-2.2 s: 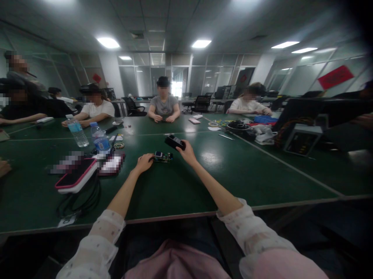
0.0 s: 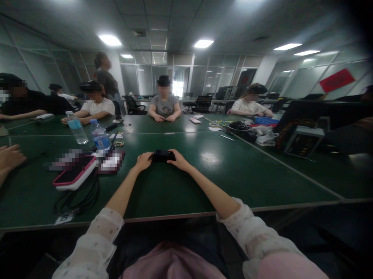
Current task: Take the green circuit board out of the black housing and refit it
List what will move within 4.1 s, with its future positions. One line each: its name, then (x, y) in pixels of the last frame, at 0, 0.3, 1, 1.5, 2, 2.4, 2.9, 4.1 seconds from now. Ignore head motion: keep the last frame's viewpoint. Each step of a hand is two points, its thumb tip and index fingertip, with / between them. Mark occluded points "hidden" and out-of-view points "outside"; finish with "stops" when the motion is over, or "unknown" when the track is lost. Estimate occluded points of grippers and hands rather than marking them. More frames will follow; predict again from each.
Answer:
black plastic housing: (164, 156) (164, 156) (168, 149) (181, 144) (181, 144) (181, 146) (179, 147) (164, 156)
right hand: (168, 162)/(168, 151) (168, 162)/(168, 152) (171, 154)/(173, 146) (182, 149)/(188, 143) (182, 150)/(187, 144) (181, 152)/(186, 145) (180, 152)/(184, 144) (169, 161)/(168, 151)

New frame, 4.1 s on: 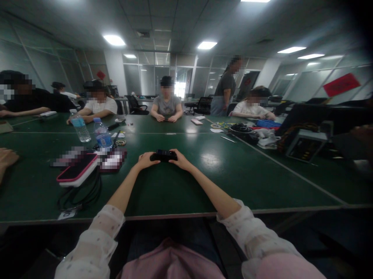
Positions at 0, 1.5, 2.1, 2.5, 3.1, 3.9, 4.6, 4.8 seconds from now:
black plastic housing: (166, 156) (167, 155) (182, 145) (182, 149) (181, 149) (181, 150) (169, 150) (167, 152)
right hand: (170, 161)/(170, 151) (170, 160)/(171, 151) (183, 151)/(187, 144) (184, 154)/(187, 147) (183, 154)/(187, 147) (183, 154)/(186, 147) (172, 155)/(173, 146) (171, 157)/(172, 147)

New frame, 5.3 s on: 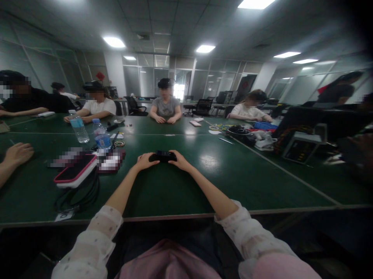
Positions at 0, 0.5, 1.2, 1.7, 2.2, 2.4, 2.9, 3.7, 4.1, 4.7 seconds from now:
black plastic housing: (165, 157) (165, 156) (165, 156) (167, 154) (181, 145) (181, 147) (182, 150) (181, 150) (171, 146) (166, 156)
right hand: (169, 162)/(169, 152) (170, 162)/(169, 152) (169, 162)/(169, 152) (170, 159)/(172, 150) (182, 151)/(187, 144) (183, 153)/(187, 146) (183, 154)/(188, 147) (183, 154)/(187, 148) (174, 151)/(176, 143) (170, 161)/(170, 152)

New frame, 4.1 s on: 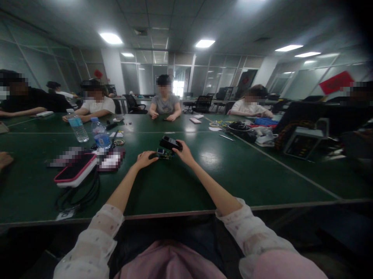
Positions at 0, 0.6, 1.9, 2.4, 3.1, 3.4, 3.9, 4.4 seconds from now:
black plastic housing: (171, 144) (166, 153) (166, 153) (167, 154) (168, 149) (177, 142) (185, 145) (183, 148)
right hand: (174, 149)/(176, 141) (170, 158)/(170, 149) (170, 159)/(170, 149) (170, 159)/(170, 150) (171, 154)/(173, 146) (178, 148)/(183, 141) (185, 150)/(191, 144) (184, 152)/(189, 146)

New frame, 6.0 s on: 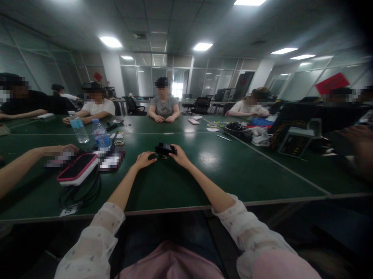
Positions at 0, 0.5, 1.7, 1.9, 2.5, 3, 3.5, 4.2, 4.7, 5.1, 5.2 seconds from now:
black plastic housing: (166, 150) (164, 153) (164, 153) (165, 153) (177, 142) (178, 147) (179, 148) (170, 143) (165, 151) (165, 148) (165, 147)
right hand: (170, 154)/(170, 145) (169, 159)/(168, 149) (168, 159)/(168, 148) (168, 158)/(168, 149) (178, 147)/(182, 140) (180, 151)/(183, 145) (180, 151)/(184, 145) (173, 148)/(176, 141) (168, 156)/(169, 147) (168, 153)/(168, 145) (169, 152)/(168, 144)

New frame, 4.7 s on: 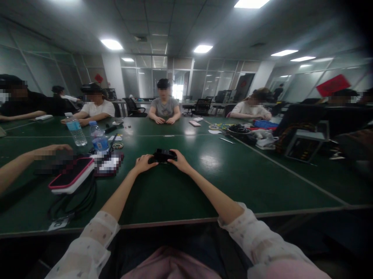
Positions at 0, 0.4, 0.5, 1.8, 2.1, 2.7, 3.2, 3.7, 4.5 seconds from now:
black plastic housing: (166, 155) (165, 152) (165, 151) (164, 144) (164, 144) (175, 137) (176, 141) (176, 141) (174, 137)
right hand: (169, 160)/(169, 151) (169, 157)/(168, 148) (169, 155)/(169, 147) (168, 148)/(168, 141) (168, 146)/(168, 140) (176, 139)/(180, 136) (177, 143)/(181, 139) (176, 144)/(181, 137) (176, 140)/(179, 135)

